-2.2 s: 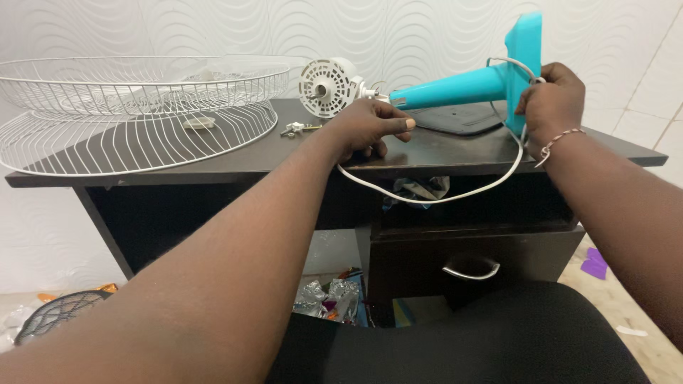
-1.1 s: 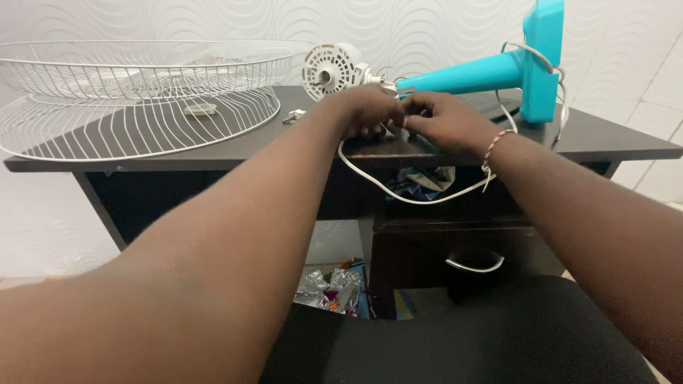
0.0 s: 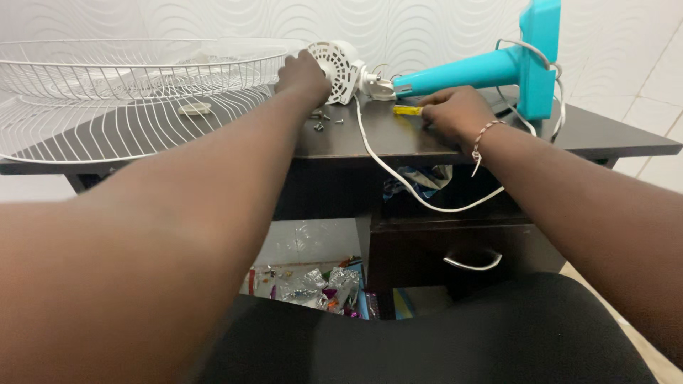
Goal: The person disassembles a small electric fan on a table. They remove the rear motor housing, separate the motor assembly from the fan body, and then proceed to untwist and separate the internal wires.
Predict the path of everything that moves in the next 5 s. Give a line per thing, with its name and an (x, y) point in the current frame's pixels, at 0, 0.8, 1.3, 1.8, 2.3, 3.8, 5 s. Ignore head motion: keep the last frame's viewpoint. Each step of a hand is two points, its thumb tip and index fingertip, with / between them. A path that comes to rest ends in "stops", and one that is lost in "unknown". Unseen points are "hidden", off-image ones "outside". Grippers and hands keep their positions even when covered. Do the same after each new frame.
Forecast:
yellow screwdriver: (413, 111) (403, 113) (402, 110) (399, 117) hidden hidden hidden
round white perforated motor cover: (327, 74) (335, 72) (362, 55) (362, 80) (362, 81) (364, 94) (365, 90)
white cup-shaped rear motor housing: (346, 53) hidden hidden hidden (322, 61) (330, 58) (326, 55)
white plastic neck bracket: (379, 89) (379, 89) (394, 86) (397, 96) hidden hidden hidden
left hand: (322, 81)/(305, 60) (326, 66)/(322, 67) (367, 27)/(356, 30) (376, 69)/(363, 77) (384, 94)/(367, 87) (372, 99)/(348, 55) (377, 94)/(358, 44)
right hand: (425, 112)/(419, 109) (410, 125)/(407, 107) (410, 125)/(408, 108) (406, 119)/(412, 112) (376, 118)/(398, 55) (380, 110)/(393, 65) (368, 97)/(386, 50)

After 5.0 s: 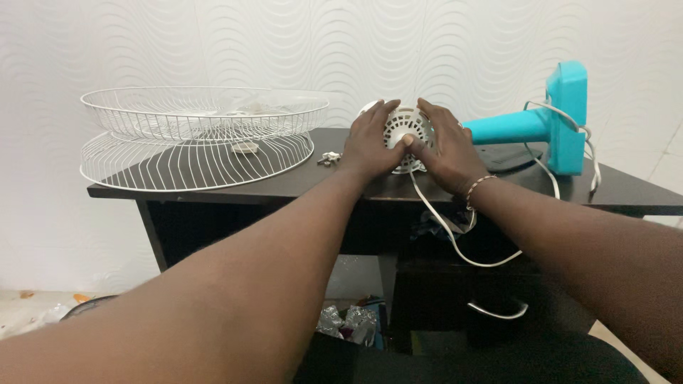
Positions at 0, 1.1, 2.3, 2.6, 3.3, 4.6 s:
left hand: (412, 139)/(396, 97) (408, 146)/(396, 108) (414, 144)/(374, 125) (415, 143)/(372, 121) (416, 144)/(375, 118) (414, 142)/(367, 127)
right hand: (405, 143)/(421, 103) (409, 142)/(423, 108) (412, 147)/(422, 102) (409, 151)/(421, 101) (404, 166)/(416, 102) (403, 154)/(426, 105)

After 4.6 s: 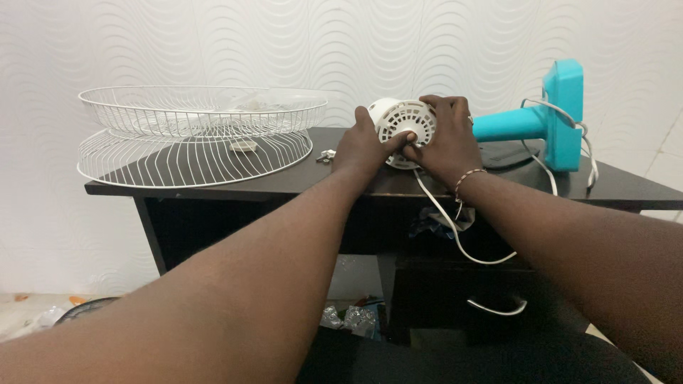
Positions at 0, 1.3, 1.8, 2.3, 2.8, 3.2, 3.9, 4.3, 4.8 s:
left hand: (415, 137)/(367, 123) (407, 127)/(373, 127) (377, 120)/(371, 123) (389, 132)/(371, 128) (375, 129)/(363, 127) (386, 141)/(365, 112) (405, 173)/(384, 87) (408, 174)/(378, 89) (409, 170)/(377, 96)
right hand: (404, 150)/(426, 101) (403, 148)/(439, 103) (403, 141)/(436, 98) (396, 146)/(433, 99) (400, 159)/(419, 93) (405, 156)/(410, 97) (405, 146)/(411, 97) (401, 149)/(407, 100) (421, 133)/(418, 109)

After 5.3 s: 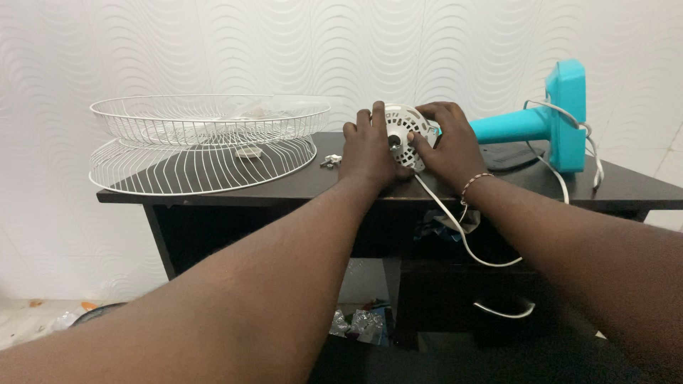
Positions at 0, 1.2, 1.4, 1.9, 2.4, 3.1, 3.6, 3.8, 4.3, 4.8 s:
round white perforated motor cover: (400, 138) (399, 141) (401, 140) (398, 142) (395, 146) (356, 125) (346, 119) (343, 128) (332, 142) (332, 142)
white cup-shaped rear motor housing: hidden (381, 110) (382, 108) (381, 109) (381, 109) (401, 114) (384, 113) stops
left hand: (409, 174)/(375, 101) (400, 159)/(366, 117) (406, 160)/(371, 115) (399, 154)/(370, 120) (394, 146)/(373, 127) (341, 114)/(346, 122) (348, 124)/(346, 127) (358, 134)/(338, 130) (374, 149)/(361, 127) (377, 151)/(366, 123)
right hand: (411, 138)/(419, 114) (417, 144)/(418, 110) (415, 153)/(413, 106) (407, 150)/(412, 110) (433, 125)/(421, 116) (436, 103)/(419, 129) (432, 108)/(418, 137) (428, 111)/(416, 139) (392, 154)/(399, 135) (399, 158)/(388, 146)

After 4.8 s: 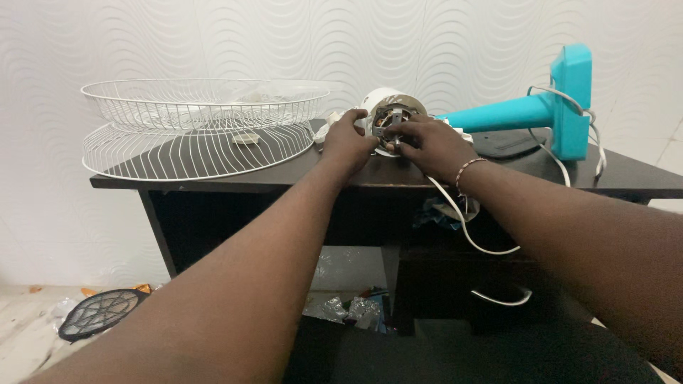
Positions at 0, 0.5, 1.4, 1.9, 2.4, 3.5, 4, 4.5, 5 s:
white cup-shaped rear motor housing: (384, 99) (386, 100) (383, 83) (374, 86) (384, 89) (385, 100) stops
metal fan motor: (393, 126) (396, 125) (399, 106) (406, 101) (406, 104) (397, 125) (399, 124) (393, 128) (390, 128)
white plastic neck bracket: (461, 134) hidden hidden (418, 135) hidden hidden hidden hidden hidden
left hand: (375, 141)/(364, 112) (382, 136)/(366, 126) (369, 109)/(362, 114) (365, 116)/(371, 120) (368, 105)/(372, 111) (391, 89)/(375, 123) (353, 122)/(353, 125) (365, 131)/(365, 131) (378, 129)/(368, 115)
right hand: (397, 149)/(386, 136) (408, 136)/(402, 127) (420, 123)/(407, 115) (429, 117)/(414, 108) (423, 116)/(415, 108) (415, 124)/(404, 121) (417, 119)/(412, 117) (408, 129)/(402, 125) (402, 143)/(395, 129)

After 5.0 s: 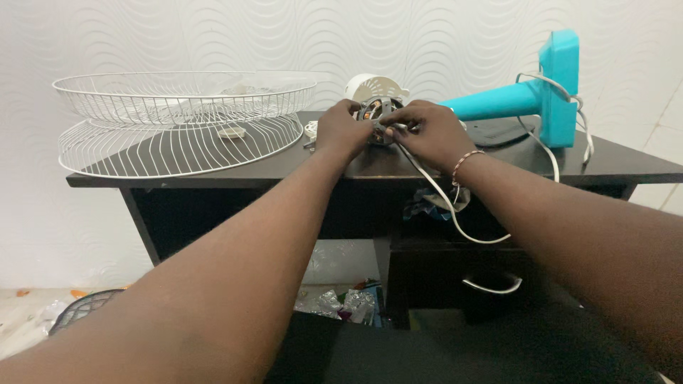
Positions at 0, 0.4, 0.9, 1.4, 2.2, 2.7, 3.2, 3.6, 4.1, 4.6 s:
white plastic neck bracket: hidden hidden hidden (443, 124) (437, 125) (457, 113) (454, 120) (448, 121) (439, 128) (441, 126)
left hand: (368, 121)/(357, 106) (387, 128)/(381, 90) (381, 131)/(377, 97) (369, 129)/(363, 99) (364, 128)/(358, 99) (364, 126)/(358, 100) (365, 123)/(360, 98) (364, 123)/(360, 98) stops
right hand: (392, 134)/(384, 120) (415, 129)/(391, 117) (423, 112)/(407, 110) (479, 107)/(464, 100) (443, 130)/(447, 112) (466, 118)/(464, 108) (466, 120)/(458, 114) (457, 124)/(454, 113) (450, 129)/(447, 119) (453, 138)/(448, 119)

